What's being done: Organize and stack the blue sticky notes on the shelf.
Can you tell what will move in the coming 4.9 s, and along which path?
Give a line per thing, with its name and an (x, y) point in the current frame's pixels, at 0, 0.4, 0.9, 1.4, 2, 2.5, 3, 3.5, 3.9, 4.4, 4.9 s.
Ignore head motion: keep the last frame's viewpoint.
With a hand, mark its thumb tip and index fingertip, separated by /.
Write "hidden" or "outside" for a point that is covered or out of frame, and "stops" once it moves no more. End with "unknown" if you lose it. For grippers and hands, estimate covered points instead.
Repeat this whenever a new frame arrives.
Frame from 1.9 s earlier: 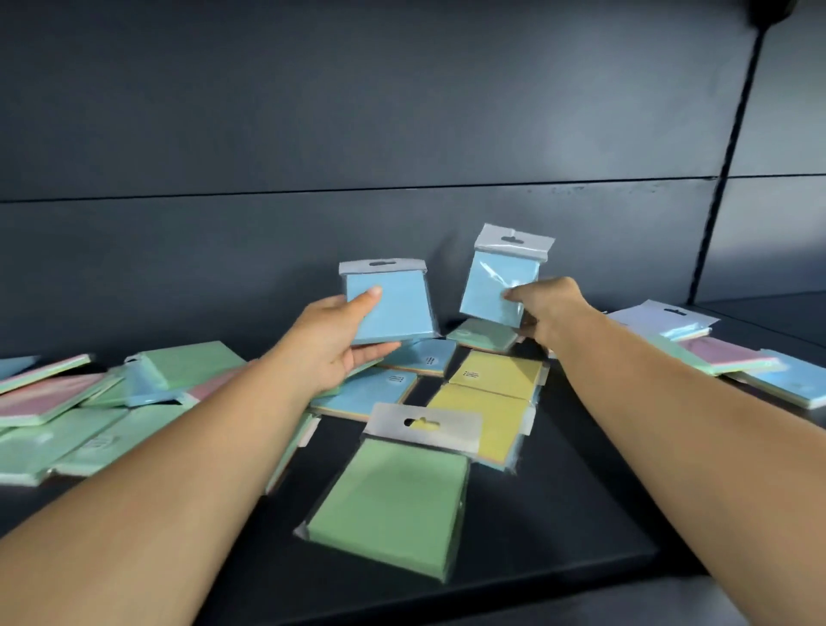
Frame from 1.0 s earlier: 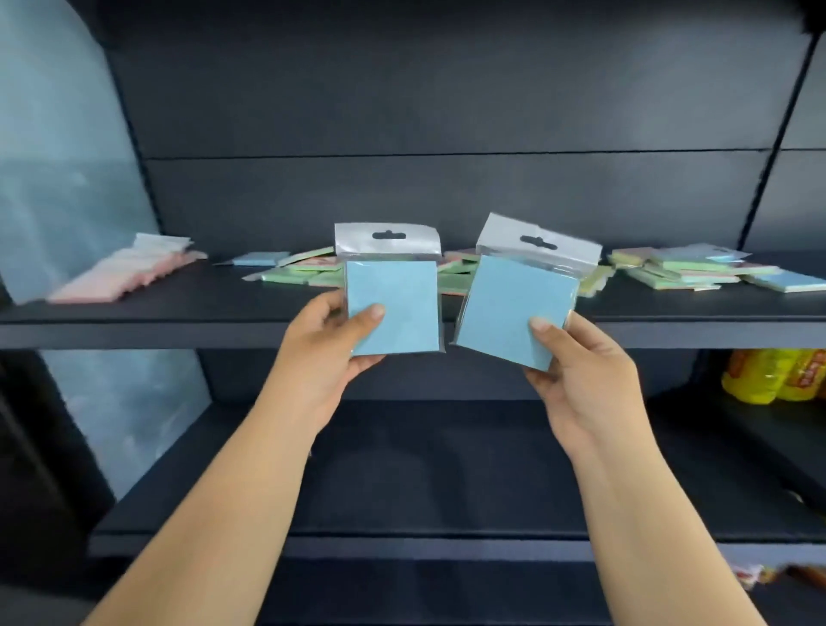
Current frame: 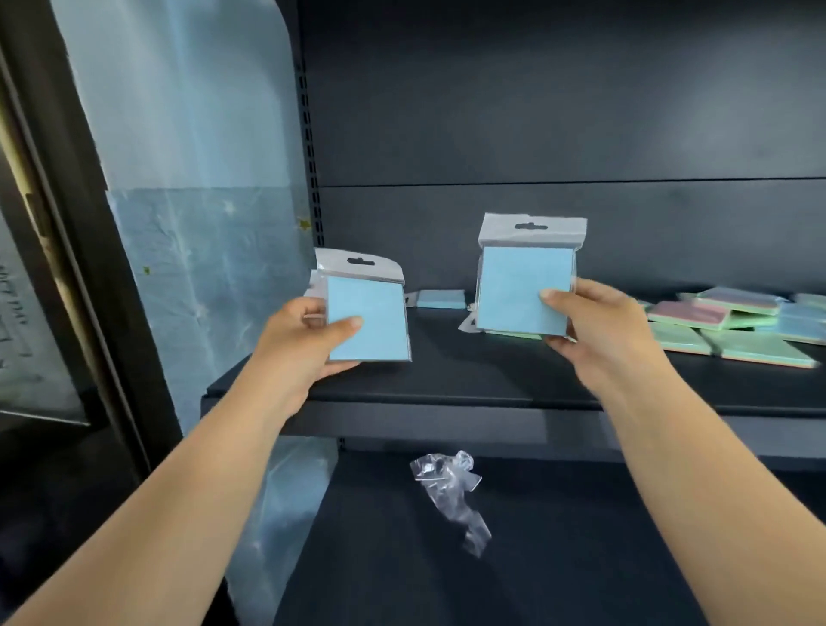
blue sticky note pack: (366, 311) (440, 288) (437, 302) (430, 292) stops
blue sticky note pack: (525, 283) (533, 238) (511, 258) (441, 300) stops
blue sticky note pack: (630, 304) (630, 304) (630, 304) (630, 304) (630, 304) (630, 304) (630, 304) (630, 304) (630, 304) (640, 302) (662, 285)
green sticky note pack: hidden (507, 309) (507, 309) (507, 309) (514, 326) (562, 330) (589, 328) stops
pink-topped multicolor note pad: (541, 310) (541, 310) (541, 310) (554, 307) (569, 304) (637, 312) (636, 318) (636, 318) (647, 327) stops
pink-topped multicolor note pad: hidden (501, 291) (501, 291) (505, 294) (510, 297) (565, 297) (581, 300) stops
pink-topped multicolor note pad: hidden hidden hidden (626, 289) (626, 289) (626, 289) (703, 299) (762, 306) (765, 303) (748, 302) (733, 301)
left hand: (358, 316)/(344, 307) (439, 281)/(430, 279) (429, 276)/(407, 279) (419, 330)/(407, 317) (462, 330)/(450, 311) (464, 331)/(443, 313) (489, 296)/(476, 298) (664, 335)/(631, 311) (680, 347)/(637, 327) (668, 336)/(608, 297) (673, 243)/(646, 283)
right hand: (539, 292)/(539, 282) (539, 246)/(551, 238) (518, 263)/(527, 257) (447, 298)/(455, 296) (491, 309)/(490, 300) (550, 313)/(547, 298) (616, 272)/(631, 296) (712, 321)/(687, 315) (725, 309)/(718, 323) (659, 305)/(653, 312) (687, 266)/(679, 279)

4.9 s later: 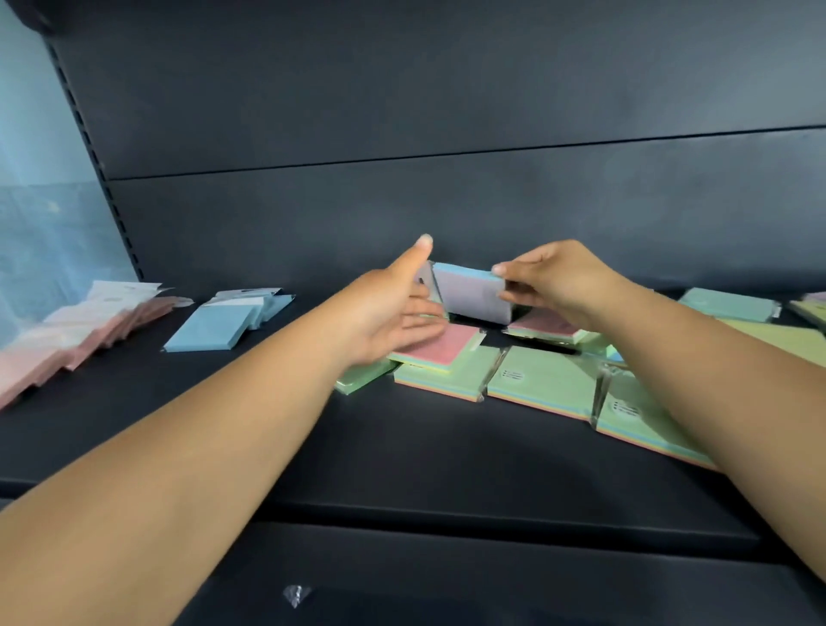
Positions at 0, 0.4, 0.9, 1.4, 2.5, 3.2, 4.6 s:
blue sticky note pack: (467, 293) (454, 275) (528, 276) (526, 243) (552, 242) (579, 252) (214, 329)
blue sticky note pack: hidden hidden hidden hidden (703, 249) (688, 237) (159, 282)
left hand: (435, 242)/(437, 292) (444, 275)/(449, 269) (506, 255)/(518, 259) (514, 235)/(539, 230) (537, 225)/(554, 231) (621, 239)/(617, 231) (193, 326)/(189, 311)
right hand: (491, 269)/(493, 284) (507, 248)/(510, 272) (613, 309)/(595, 325) (684, 284)/(660, 309) (717, 244)/(716, 217) (698, 231)/(709, 247) (219, 281)/(207, 279)

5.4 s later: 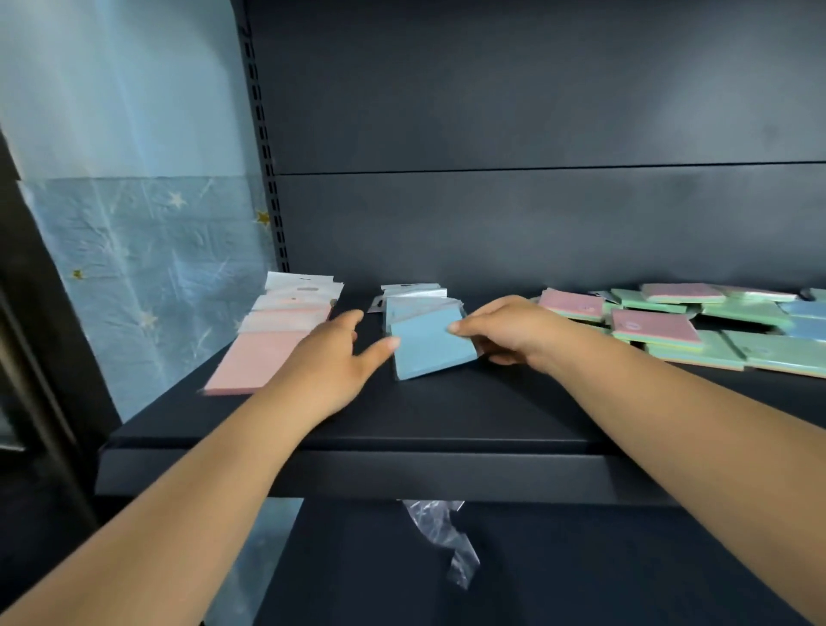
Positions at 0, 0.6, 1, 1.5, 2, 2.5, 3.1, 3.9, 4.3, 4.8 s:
left hand: (396, 332)/(363, 301) (452, 372)/(440, 348) (696, 381)/(659, 328) (790, 383)/(735, 378) outside outside outside outside outside outside
right hand: (444, 328)/(460, 334) (544, 323)/(543, 305) (793, 378)/(776, 350) outside outside outside outside outside outside outside

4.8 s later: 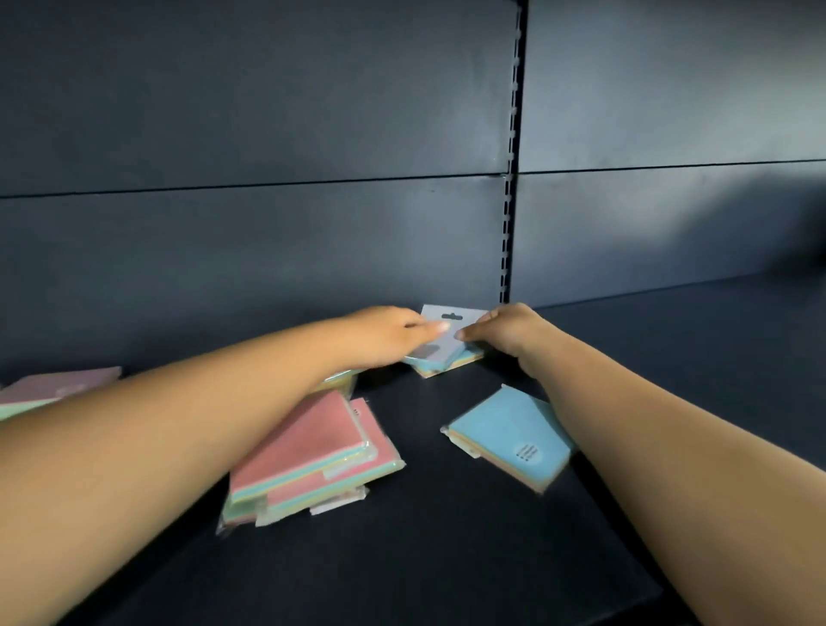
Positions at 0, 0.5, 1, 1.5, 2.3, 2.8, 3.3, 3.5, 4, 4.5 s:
blue sticky note pack: (443, 337) (388, 293) (296, 293) (255, 288) outside outside outside outside (38, 498) (5, 509)
blue-topped multicolor note pad: (452, 363) (452, 363) (429, 340) (404, 313) (422, 368) stops
blue-topped multicolor note pad: (512, 436) (512, 436) (512, 436) (512, 436) (512, 436) (512, 436) (512, 436) (512, 436) (499, 438) (413, 462)
pink-topped multicolor note pad: (301, 443) (301, 443) (301, 443) (301, 443) (301, 443) (301, 443) (301, 443) (301, 443) (301, 443) (349, 414)
left hand: (449, 321)/(432, 338) (389, 285)/(388, 293) (277, 291)/(283, 292) (236, 287)/(247, 288) outside outside outside outside outside outside
right hand: (453, 334)/(472, 338) (443, 302)/(469, 327) (426, 339)/(442, 336) (421, 291)/(418, 300) (236, 501)/(253, 417) outside outside/(124, 572) outside/(262, 500) (488, 479)/(560, 409) (388, 537)/(461, 428)

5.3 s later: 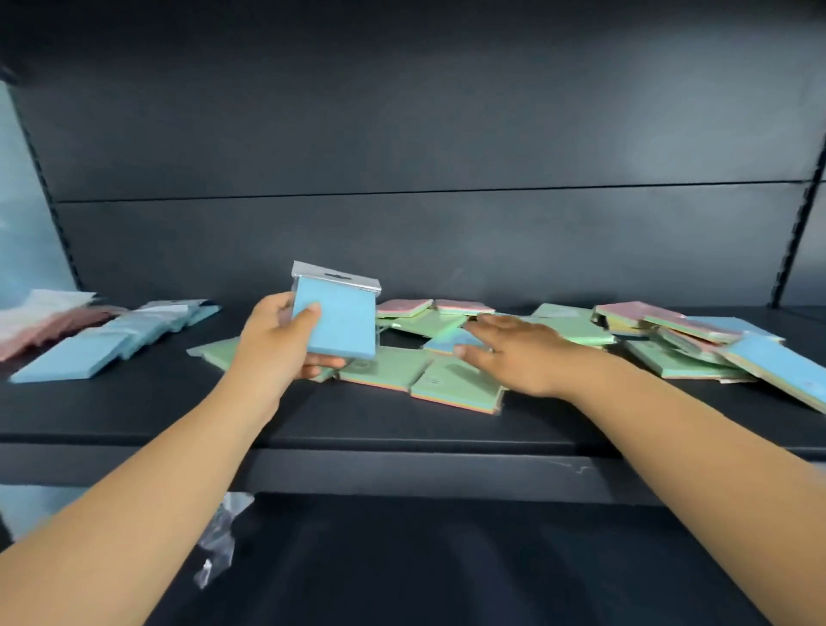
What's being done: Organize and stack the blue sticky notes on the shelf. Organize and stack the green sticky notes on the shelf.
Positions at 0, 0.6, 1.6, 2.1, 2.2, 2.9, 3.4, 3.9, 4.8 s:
blue sticky note pack: (336, 314) (370, 250) (331, 253) (322, 250) (304, 241) (147, 281) (32, 336) (23, 364) (32, 366)
pink-topped multicolor note pad: (313, 341) (313, 341) (313, 341) (313, 341) (313, 341) (333, 332) (355, 337) stops
green note pad: (429, 323) (429, 323) (418, 329) (429, 304) (440, 320) stops
left hand: (310, 299)/(309, 291) (349, 243)/(348, 242) (312, 245)/(313, 244) (301, 242)/(303, 239) (282, 236)/(285, 235) (117, 266)/(127, 263) outside/(15, 304) outside (128, 364)/(154, 359)
right hand: (451, 347)/(461, 332) (503, 330)/(509, 344) (406, 329)/(422, 321) (437, 294)/(437, 301) (424, 302)/(425, 311) (299, 339)/(342, 353) (49, 348)/(58, 353) (55, 365)/(81, 373) (209, 351)/(223, 349)

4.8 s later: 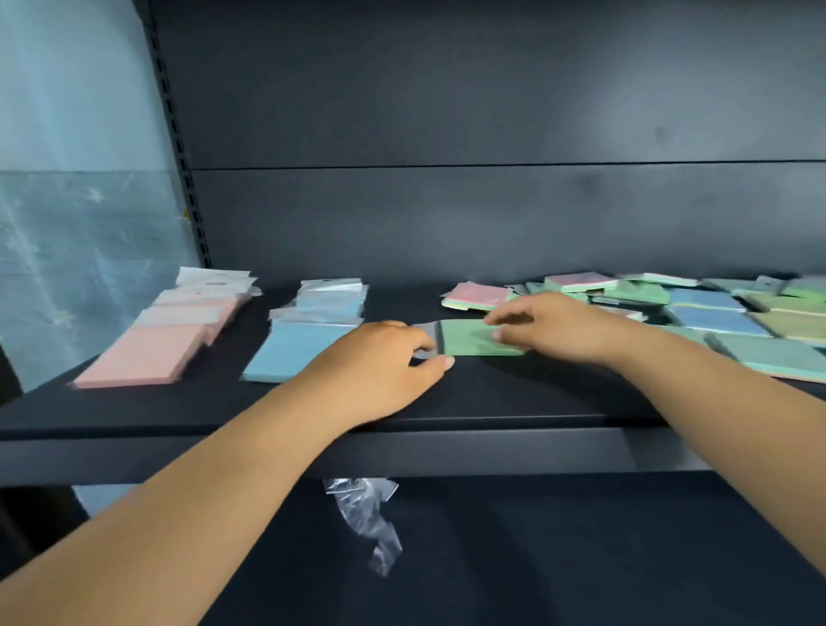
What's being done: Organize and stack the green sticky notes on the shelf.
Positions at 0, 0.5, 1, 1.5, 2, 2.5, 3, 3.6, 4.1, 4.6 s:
green sticky note pack: (475, 337) (479, 342) (479, 312) (518, 247) (671, 288) (712, 297) (746, 294) (526, 213) (357, 233) (400, 259)
green sticky note pack: hidden hidden hidden hidden hidden outside outside (718, 214) (440, 264) (493, 267)
pink-topped multicolor note pad: (478, 296) (478, 296) (478, 296) (478, 296) (478, 296) (478, 296) (478, 296) (478, 296) (495, 287) (563, 281)
left hand: (451, 344)/(438, 339) (495, 352)/(467, 337) (479, 300)/(459, 301) (515, 239)/(527, 232) (669, 274)/(684, 268) (711, 281)/(725, 271) (743, 277)/(759, 270) (535, 210)/(529, 193) (357, 227)/(355, 215) (394, 254)/(404, 245)
right hand: (488, 329)/(480, 328) (486, 341)/(500, 334) (489, 297)/(512, 301) (651, 287)/(656, 295) (790, 335)/(767, 336) outside outside (709, 221)/(717, 213) (451, 265)/(432, 279) (501, 259)/(493, 274)

